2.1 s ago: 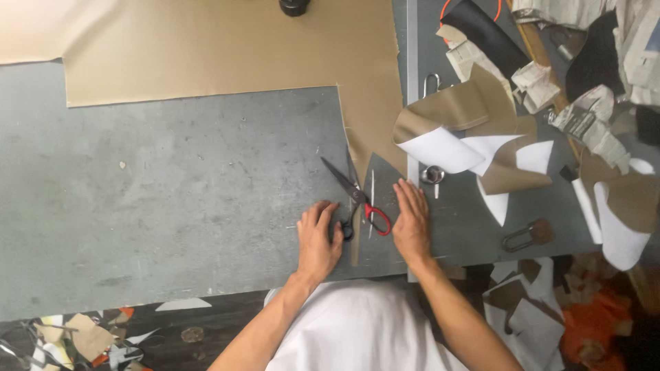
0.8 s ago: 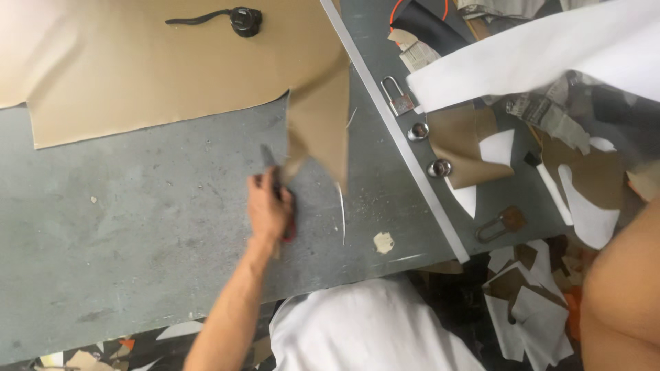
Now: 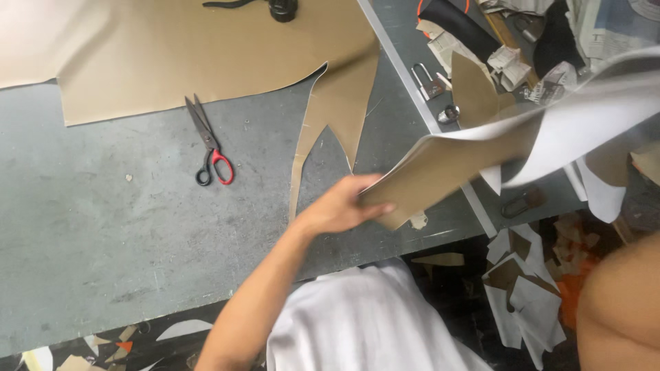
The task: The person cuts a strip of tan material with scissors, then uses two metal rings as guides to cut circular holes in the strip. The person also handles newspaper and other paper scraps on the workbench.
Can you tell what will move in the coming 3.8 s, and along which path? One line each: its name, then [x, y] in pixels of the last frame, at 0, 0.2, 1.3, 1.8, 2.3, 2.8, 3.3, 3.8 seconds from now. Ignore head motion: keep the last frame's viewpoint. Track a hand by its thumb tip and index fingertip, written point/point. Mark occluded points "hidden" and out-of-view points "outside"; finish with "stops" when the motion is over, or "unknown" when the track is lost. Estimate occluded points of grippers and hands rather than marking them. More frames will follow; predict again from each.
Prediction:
long tan strip: [500, 144] [454, 227] [247, 226] [252, 221] stops
rounded grey fabric pieces: hidden hidden hidden [635, 111] [635, 111] [616, 121] stops
left hand: [394, 209]/[402, 190] [273, 261]/[282, 245] [122, 253]/[86, 244] unknown

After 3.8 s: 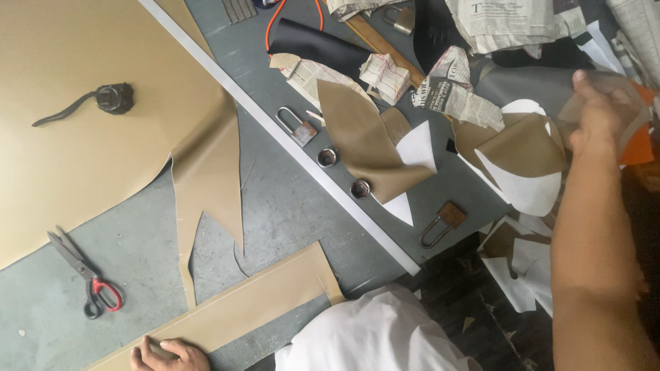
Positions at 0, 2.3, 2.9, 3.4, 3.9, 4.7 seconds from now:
pointed tan offcut with white backing: [366, 142] [366, 142] [420, 125] [417, 142] stops
rounded grey fabric pieces: [531, 88] [504, 120] stops
small black leather piece: hidden hidden hidden hidden [309, 85] [350, 74]
newspaper strip with green patch: [309, 77] [309, 77] [309, 77] [309, 77] [314, 102] [407, 141]
right hand: [580, 79]/[598, 83] [436, 190]/[433, 161] [451, 120]/[461, 104] [331, 145]/[326, 139] [333, 136]/[334, 129] [398, 33]/[394, 32]

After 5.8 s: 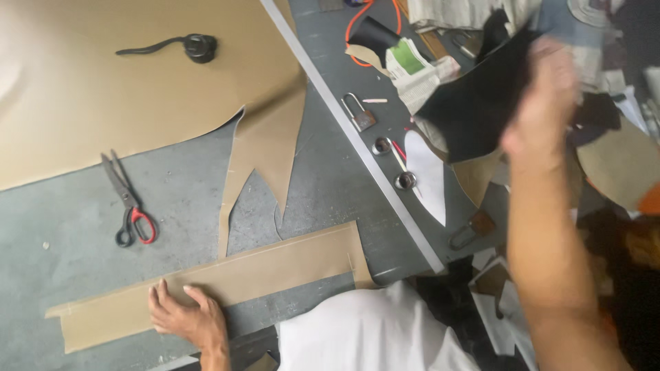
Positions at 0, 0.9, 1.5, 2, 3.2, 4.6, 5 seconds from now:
rounded grey fabric pieces: [556, 166] [556, 166] [556, 166] [556, 166] [548, 173] [547, 145] [547, 145]
small black leather piece: [476, 103] [340, 214] [348, 178] [396, 118] [465, 18] stops
curled black leather piece: [373, 36] [373, 36] [417, 69] [438, 83] [463, 97] stops
folded white newspaper stack: [454, 12] [454, 12] [454, 12] [454, 12] [454, 12] [497, 2] [524, 8]
left hand: [191, 284]/[162, 277] [327, 217]/[323, 205] [331, 185]/[326, 178] [383, 128]/[385, 125] [412, 111]/[401, 100] [263, 230]/[256, 213] [268, 228]/[257, 211]
right hand: [539, 53]/[531, 50] [487, 88]/[494, 77] [447, 91]/[454, 75] [459, 105]/[455, 94] [578, 169]/[579, 161] [506, 31]/[512, 18] [521, 18]/[533, 21]

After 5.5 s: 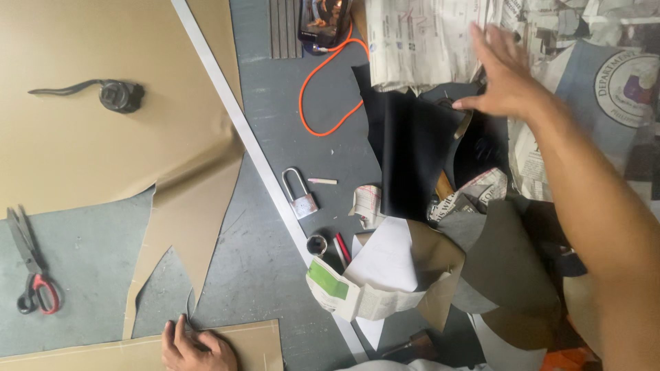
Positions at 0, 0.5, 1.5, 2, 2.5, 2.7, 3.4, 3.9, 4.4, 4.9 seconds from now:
newspaper stack with blue seal print: [593, 108] [598, 95] [612, 102] [599, 83] [613, 86] [615, 87] [606, 86] [555, 98] [551, 206] [551, 206]
curved black piece with beige backing: [483, 142] [483, 142] [465, 165] [448, 165] stops
left hand: [198, 336]/[183, 322] [199, 336]/[183, 323] [201, 336]/[188, 322] [198, 337]/[190, 324] [200, 333]/[188, 323] [200, 333]/[189, 322] [205, 337]/[194, 321] [200, 347]/[191, 332] [201, 330]/[183, 313] [246, 331]/[217, 314]
right hand: [458, 105]/[481, 26] [516, 124]/[541, 71] [478, 154]/[487, 133] [578, 120]/[601, 76] [608, 105]/[606, 99] [615, 105]/[612, 95] [588, 122]/[594, 94] [514, 137]/[535, 90] [472, 299]/[477, 274] [396, 359]/[400, 334]

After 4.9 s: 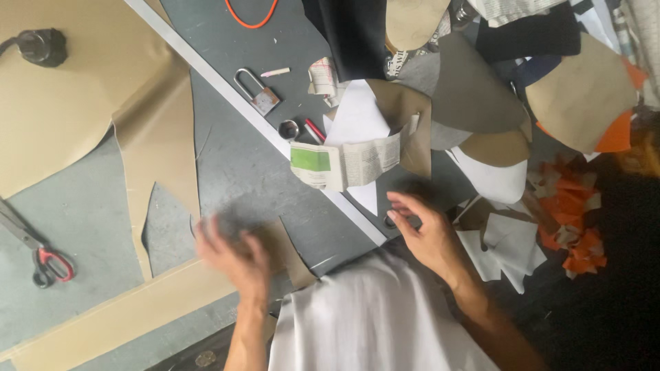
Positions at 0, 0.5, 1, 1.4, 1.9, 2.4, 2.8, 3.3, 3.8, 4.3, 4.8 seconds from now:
pointed tan offcut with white backing: [379, 115] [379, 115] [379, 115] [379, 115] [375, 138] [511, 127] [467, 193] [364, 134] stops
rounded grey fabric pieces: [464, 91] [464, 91] [464, 91] [464, 91] [464, 91] [464, 91] [464, 91] [464, 91] [441, 82] [432, 73] [384, 127]
rounded tan and white offcut: [493, 165] [493, 165] [493, 165] [493, 165] [493, 165] [493, 165] [493, 165] [493, 165] [493, 165] [438, 158] [405, 172]
newspaper strip with green patch: [345, 163] [354, 163] [331, 196] [239, 169] [283, 192] [268, 209] [230, 159] [229, 209] [344, 102] [332, 90] [332, 90]
left hand: [247, 231]/[215, 215] [334, 172]/[329, 135] [310, 216]/[301, 191] [221, 207]/[212, 193] [271, 209]/[236, 191] [248, 204]/[235, 203] [221, 168]/[208, 166] [202, 213]/[177, 199] [299, 115]/[265, 87] [403, 167]/[383, 147] [372, 160]/[367, 160]
right hand: [392, 217]/[392, 197] [379, 237]/[376, 218] [398, 236]/[398, 215] [387, 209]/[387, 191] [352, 163]/[389, 121] [527, 113]/[546, 84] [482, 155]/[473, 147] [424, 152]/[433, 128] [472, 122]/[484, 82] [480, 98]/[475, 92] [429, 177]/[419, 144]

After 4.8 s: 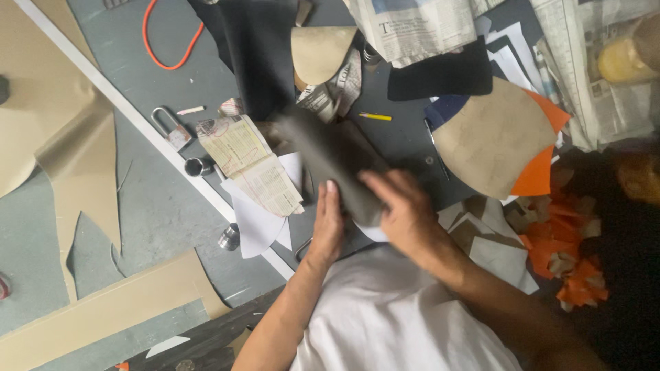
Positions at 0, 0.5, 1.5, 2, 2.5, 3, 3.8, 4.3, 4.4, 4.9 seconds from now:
red and black scissors: [4, 285] [4, 285] [4, 285] [4, 285] [4, 285] [4, 285] [4, 285] [4, 285] [4, 285] outside
long tan strip: [98, 316] [98, 316] [98, 316] [98, 316] [98, 316] [98, 316] outside outside stops
rounded grey fabric pieces: [335, 160] [293, 190] [309, 197] [322, 156] [372, 120] stops
rounded tan and white offcut: [366, 196] [355, 209] [372, 230] [375, 215] [464, 150] stops
kidney-shaped tan pattern piece: hidden [344, 187] [377, 174] [450, 164] [318, 299] [165, 317] [120, 332] [87, 351] stops
left hand: [331, 186]/[332, 182] [292, 198]/[314, 190] [296, 195]/[325, 188] [319, 179]/[311, 166] [358, 280]/[348, 233] [165, 301]/[162, 295] [104, 337]/[66, 335] [77, 341]/[49, 341] [85, 336]/[57, 334] [46, 267]/[3, 278]
right hand: [382, 207]/[370, 176] [329, 256]/[316, 236] [383, 185]/[383, 178] [474, 147]/[485, 135] [359, 247]/[359, 226] [246, 269]/[246, 257] [205, 284]/[210, 276] [245, 239]/[244, 231] [275, 216]/[275, 209] [274, 229]/[272, 219]

